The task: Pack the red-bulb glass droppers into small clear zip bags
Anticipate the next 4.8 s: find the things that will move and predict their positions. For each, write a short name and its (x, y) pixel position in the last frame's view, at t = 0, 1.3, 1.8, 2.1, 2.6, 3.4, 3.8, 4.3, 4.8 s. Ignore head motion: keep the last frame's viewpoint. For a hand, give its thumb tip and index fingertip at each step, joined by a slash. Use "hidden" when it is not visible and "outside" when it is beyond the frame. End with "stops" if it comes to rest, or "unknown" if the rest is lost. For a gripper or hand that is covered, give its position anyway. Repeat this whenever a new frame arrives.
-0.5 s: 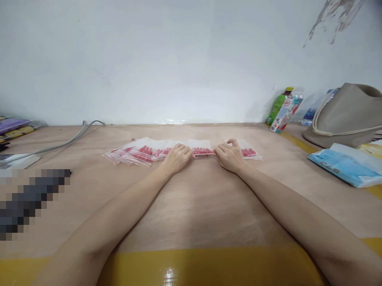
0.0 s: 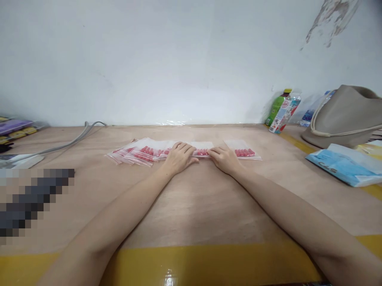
clear zip bag of red-bulb droppers: (203, 149) (240, 148) (240, 148) (240, 148) (240, 148) (240, 148) (240, 148) hidden hidden
clear zip bag of red-bulb droppers: (180, 148) (198, 149) (199, 149) (199, 148) (199, 148) (202, 149) (204, 149) (232, 148) (235, 148)
clear zip bag of red-bulb droppers: hidden (173, 148) (173, 148) (173, 148) (173, 148) (173, 148) (173, 150) (178, 152) (194, 151)
left hand: (199, 159)/(194, 152) (191, 159)/(194, 157) (199, 160)/(200, 158) (206, 157)/(206, 158) (206, 155)/(203, 157) (189, 153)/(188, 158) (192, 163)/(189, 150) (185, 164)/(182, 154) (196, 164)/(198, 155)
right hand: (212, 153)/(207, 152) (214, 159)/(209, 156) (213, 155)/(210, 157) (211, 156)/(210, 157) (212, 155)/(211, 156) (216, 153)/(216, 155) (218, 153)/(214, 156) (246, 156)/(244, 155) (209, 161)/(205, 158)

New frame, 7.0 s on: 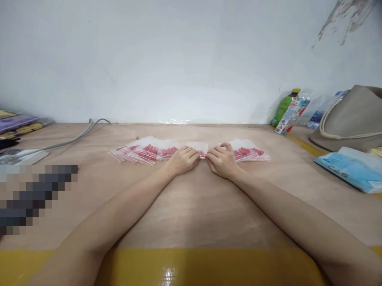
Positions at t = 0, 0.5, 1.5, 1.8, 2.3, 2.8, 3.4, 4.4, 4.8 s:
clear zip bag of red-bulb droppers: (198, 149) (200, 149) (239, 149) (240, 147) (240, 147) (240, 147) (240, 147) (240, 147) hidden
clear zip bag of red-bulb droppers: (168, 149) (168, 149) (192, 151) (193, 149) (194, 150) (192, 148) (194, 149) (211, 145) (229, 148)
clear zip bag of red-bulb droppers: hidden hidden (155, 147) (155, 147) (155, 147) (155, 147) (155, 147) (154, 146) (174, 151)
left hand: (199, 157)/(197, 159) (189, 155)/(187, 158) (192, 163)/(197, 152) (186, 159)/(190, 156) (185, 157)/(186, 159) (197, 158)/(199, 157) (191, 155)/(189, 157) (170, 155)/(165, 147) (184, 161)/(180, 152)
right hand: (208, 156)/(207, 159) (215, 154)/(214, 155) (239, 159)/(238, 152) (201, 161)/(198, 159) (205, 159)/(203, 158) (201, 155)/(201, 156) (206, 154)/(206, 157) (225, 148)/(219, 150) (230, 157)/(230, 153)

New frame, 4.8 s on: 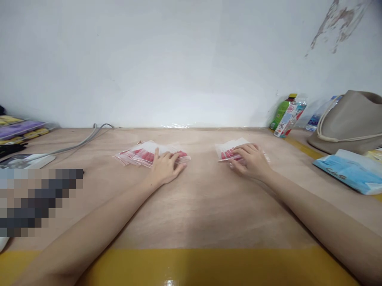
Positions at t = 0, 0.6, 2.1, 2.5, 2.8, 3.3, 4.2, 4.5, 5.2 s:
clear zip bag of red-bulb droppers: (177, 154) (190, 154) (192, 152) (193, 155) (192, 155) (229, 146) (236, 147) stops
clear zip bag of red-bulb droppers: hidden (153, 152) (153, 152) (153, 152) (153, 152) (153, 151) (191, 157) stops
left hand: (186, 164)/(182, 156) (188, 166)/(192, 159) (195, 161)/(195, 162) (182, 162)/(181, 164) (182, 161)/(182, 164) (170, 157)/(162, 153) (186, 170)/(190, 161) (185, 164)/(188, 164) (196, 165)/(198, 164)
right hand: (231, 160)/(231, 156) (204, 158)/(204, 160) (204, 159)/(205, 162) (206, 158)/(207, 161) (205, 161)/(203, 161) (242, 147)/(237, 146) (202, 165)/(196, 159) (201, 167)/(197, 162) (202, 160)/(200, 163)

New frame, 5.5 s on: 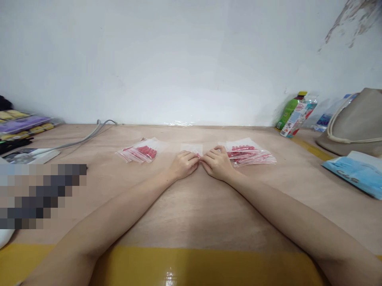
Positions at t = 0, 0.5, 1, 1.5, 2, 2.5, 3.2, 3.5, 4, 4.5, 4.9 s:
clear zip bag of red-bulb droppers: (192, 153) (194, 153) (196, 154) (216, 151) (218, 153) (222, 151) stops
clear zip bag of red-bulb droppers: (148, 147) (148, 147) (148, 147) (148, 149) (177, 149) (188, 153) (192, 154) (191, 155) (190, 154) (190, 154) (193, 154)
left hand: (198, 161)/(200, 162) (190, 160)/(189, 163) (187, 161)/(183, 164) (171, 153)/(164, 144) (190, 163)/(185, 152) (190, 165)/(188, 163) (188, 163)/(187, 162) (191, 166)/(189, 164) (196, 163)/(197, 165) (195, 163)/(196, 166) (185, 161)/(184, 164)
right hand: (202, 159)/(200, 161) (210, 158)/(208, 161) (211, 158)/(209, 160) (229, 153)/(222, 154) (217, 169)/(216, 166) (206, 161)/(200, 155) (206, 161)/(203, 162) (205, 161)/(204, 164) (199, 162)/(200, 165) (200, 161)/(200, 164) (209, 159)/(208, 163)

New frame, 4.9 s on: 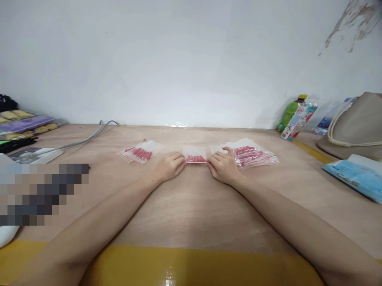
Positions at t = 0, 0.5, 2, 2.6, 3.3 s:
clear zip bag of red-bulb droppers: (195, 155) (197, 158) (224, 151) stops
clear zip bag of red-bulb droppers: (144, 150) (144, 150) (193, 156) stops
left hand: (187, 162)/(185, 165) (191, 168)/(189, 166) (189, 168)/(194, 159) (192, 170)/(194, 159) (186, 164)/(185, 168)
right hand: (210, 161)/(209, 164) (205, 164)/(203, 164) (202, 171)/(195, 162) (203, 164)/(199, 166) (208, 161)/(207, 163)

